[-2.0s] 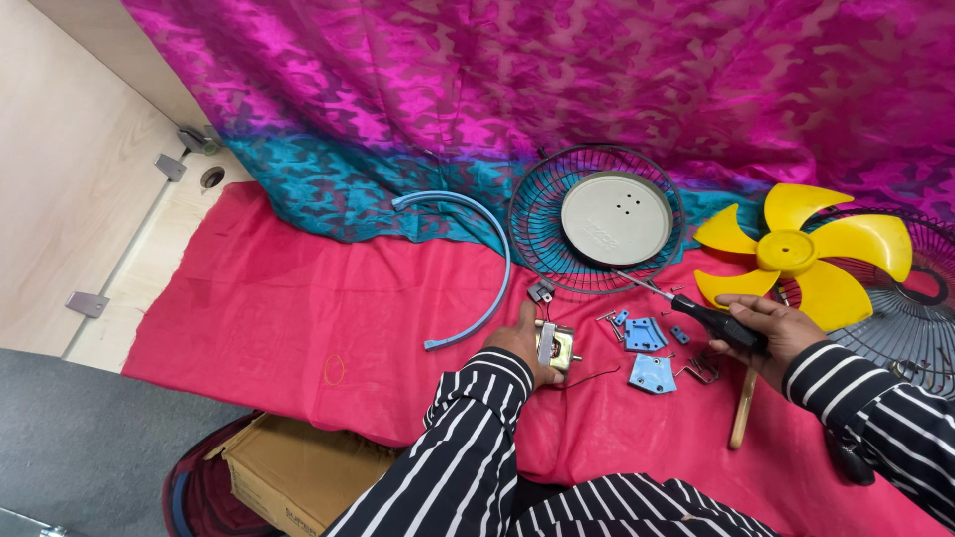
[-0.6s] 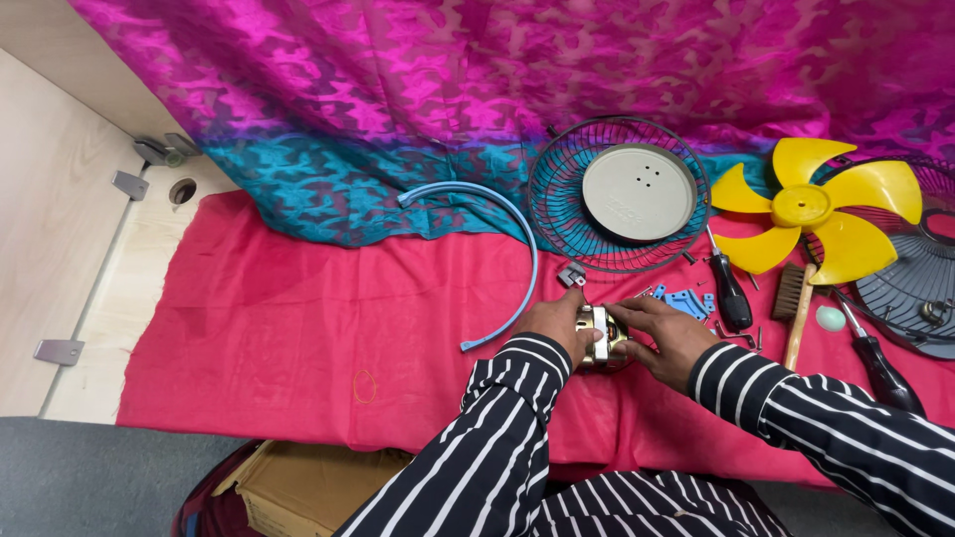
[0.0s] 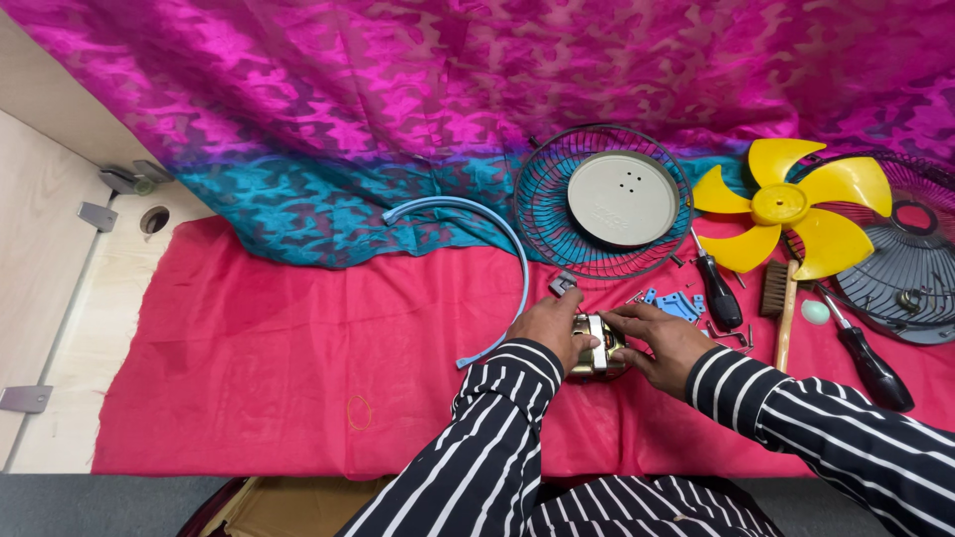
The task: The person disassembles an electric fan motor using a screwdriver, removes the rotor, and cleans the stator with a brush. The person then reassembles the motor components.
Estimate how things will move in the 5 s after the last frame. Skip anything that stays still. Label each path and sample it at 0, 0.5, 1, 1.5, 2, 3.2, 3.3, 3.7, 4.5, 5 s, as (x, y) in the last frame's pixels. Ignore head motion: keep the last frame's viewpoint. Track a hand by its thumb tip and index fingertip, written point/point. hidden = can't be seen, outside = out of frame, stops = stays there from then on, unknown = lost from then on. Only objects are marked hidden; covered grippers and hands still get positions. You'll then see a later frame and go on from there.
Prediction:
long motor screw: hidden hidden hidden hidden hidden hidden (667, 302) (654, 287) (660, 296) hidden
left hand: (597, 343)/(576, 301) (565, 324)/(578, 309) (568, 330)/(578, 312) (576, 313)/(573, 313) (569, 308)/(564, 304) (572, 307)/(570, 307) (572, 305)/(570, 300) (619, 288)/(621, 285) (650, 295)/(648, 295) (658, 295)/(655, 295)
right hand: (619, 356)/(599, 312) (619, 355)/(599, 308) (620, 357)/(598, 309) (618, 360)/(596, 312) (617, 363)/(601, 315) (677, 300)/(674, 305) (683, 300)/(681, 303) (675, 290)/(663, 288) (673, 302)/(658, 297) (678, 279)/(677, 324)

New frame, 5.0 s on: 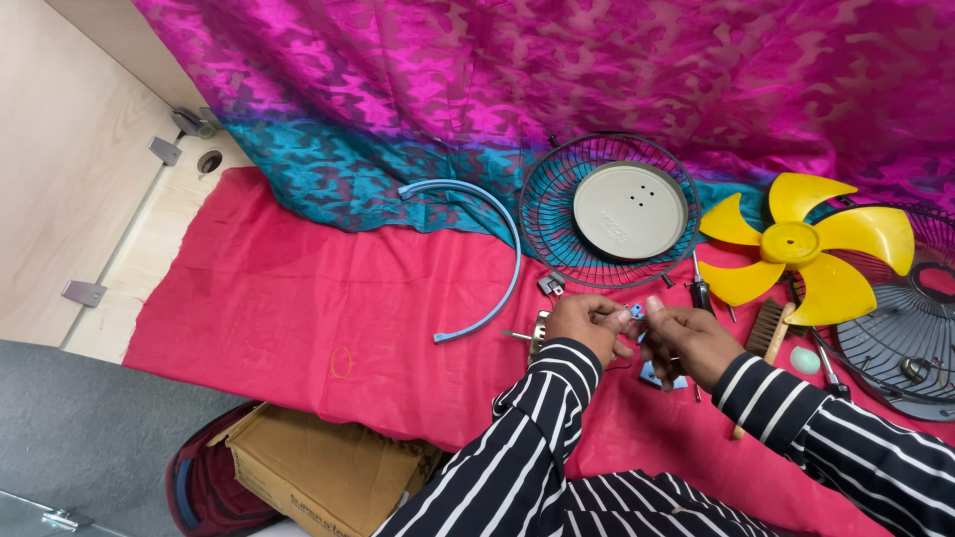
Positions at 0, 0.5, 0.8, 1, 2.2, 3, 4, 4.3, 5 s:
metal fan motor: (539, 337) (539, 337) (539, 337) (539, 337) (557, 317) (564, 322) (522, 324) stops
black-handled screwdriver: (700, 291) (700, 291) (700, 291) (700, 291) (700, 291) (700, 291) (687, 302) (693, 308) (709, 314)
left hand: (628, 312)/(628, 312) (632, 313)/(630, 316) (629, 314)/(628, 316) (633, 315)/(633, 317) (581, 354)/(552, 294) (561, 306)/(540, 284) (551, 360)/(519, 314) (550, 344)/(519, 320) (503, 299)/(486, 295)
right hand: (655, 301)/(645, 345) (652, 305)/(647, 344) (651, 306)/(644, 344) (655, 304)/(648, 343) (626, 328)/(616, 326) (584, 361)/(594, 297) (685, 329)/(723, 308) (699, 326)/(722, 315) (732, 333)/(729, 338)

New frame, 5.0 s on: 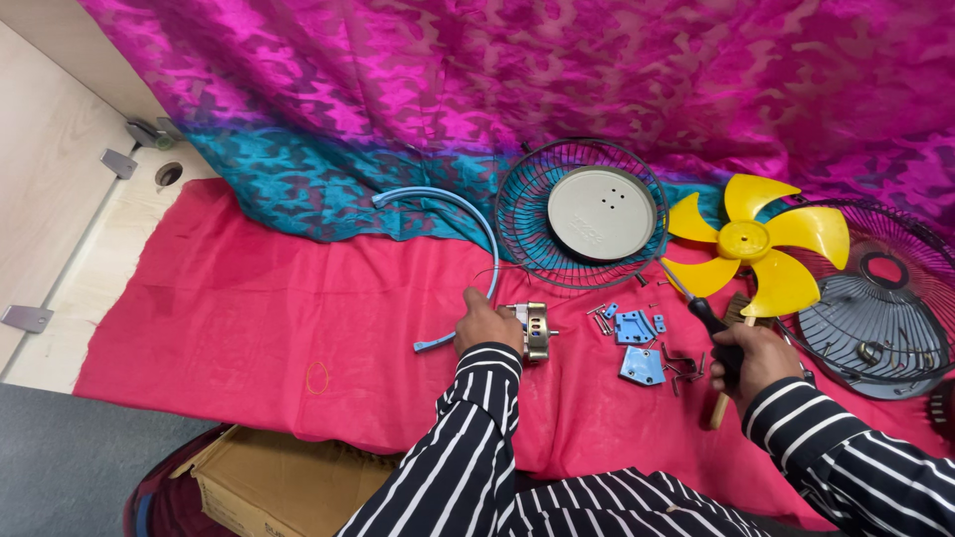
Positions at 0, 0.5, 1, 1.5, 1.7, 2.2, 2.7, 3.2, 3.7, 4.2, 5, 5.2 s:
black-handled screwdriver: (704, 315) (643, 330) (636, 346) (632, 352) (631, 350) (633, 351) (637, 347) (635, 342) (631, 346) (632, 336) (633, 334) (631, 324)
left hand: (499, 308)/(482, 305) (567, 336)/(509, 303) (563, 357)/(521, 315) (559, 369)/(523, 321) (559, 367)/(521, 320) (566, 365)/(524, 322) (569, 364)/(532, 320) (569, 364)/(533, 320) (566, 359)/(532, 319) (566, 360)/(530, 319) stops
right hand: (724, 331)/(721, 337) (682, 347)/(677, 346) (682, 355)/(663, 354) (672, 373)/(651, 349) (670, 371)/(650, 348) (674, 372)/(654, 350) (677, 368)/(657, 347) (675, 351)/(657, 343) (678, 335)/(656, 348) (680, 338)/(672, 323) (683, 314)/(670, 331) (687, 313)/(680, 314)

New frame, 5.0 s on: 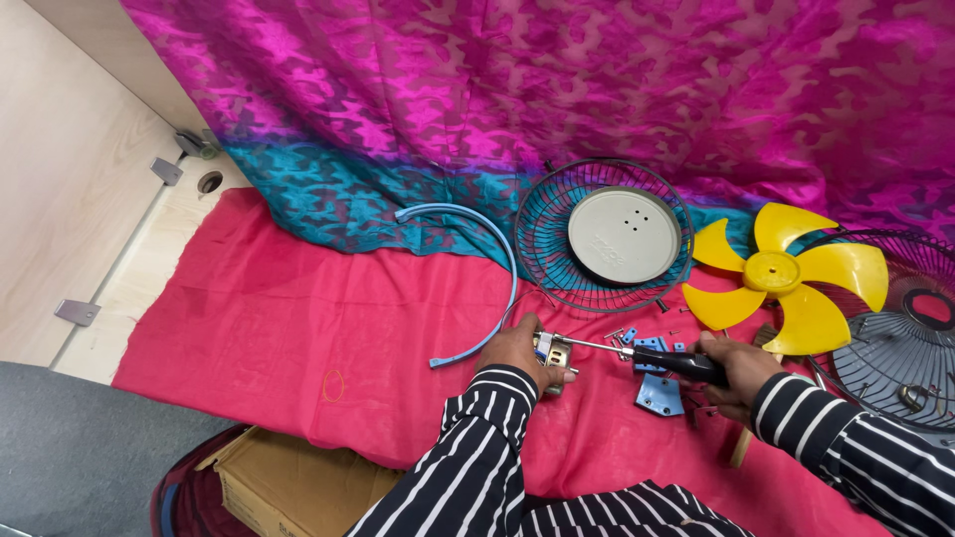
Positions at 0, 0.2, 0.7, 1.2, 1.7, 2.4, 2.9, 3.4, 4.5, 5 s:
black-handled screwdriver: (645, 355) (642, 344) (642, 337) (639, 349) (639, 336) (636, 350) (636, 344) stops
right hand: (701, 336)/(686, 353) (704, 335)/(697, 336) (707, 328)/(696, 331) (708, 336)/(692, 338) (710, 326)/(696, 329) (711, 339)/(691, 338) (698, 337)/(691, 326) (700, 330)/(689, 325) (698, 330)/(687, 322) (703, 331)/(695, 319)

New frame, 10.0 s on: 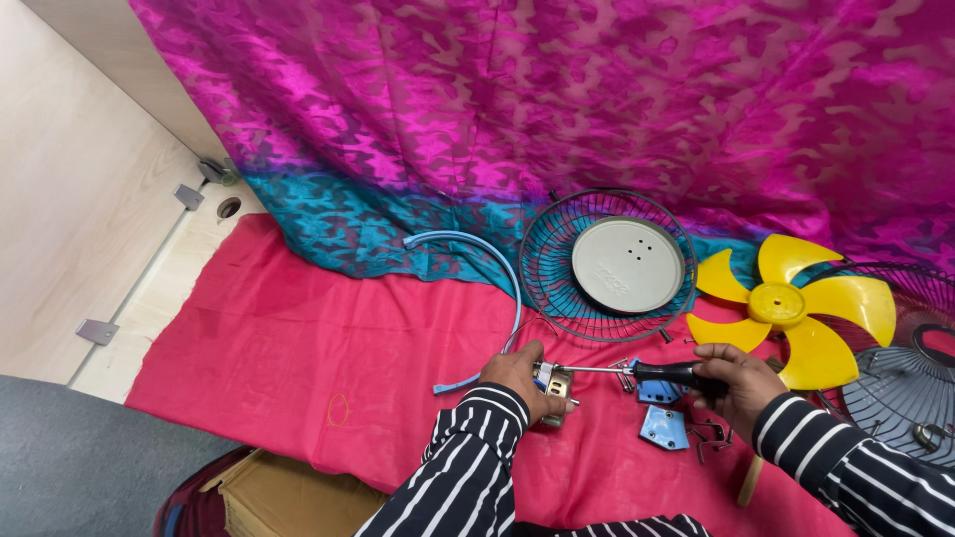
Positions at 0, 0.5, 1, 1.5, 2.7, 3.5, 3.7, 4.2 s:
right hand: (705, 365)/(701, 356) (705, 350)/(696, 356) (696, 356)/(689, 357) (708, 357)/(699, 345) (706, 349)/(689, 357) (706, 351)/(695, 341) (706, 339)/(693, 344) (707, 359)/(700, 347)

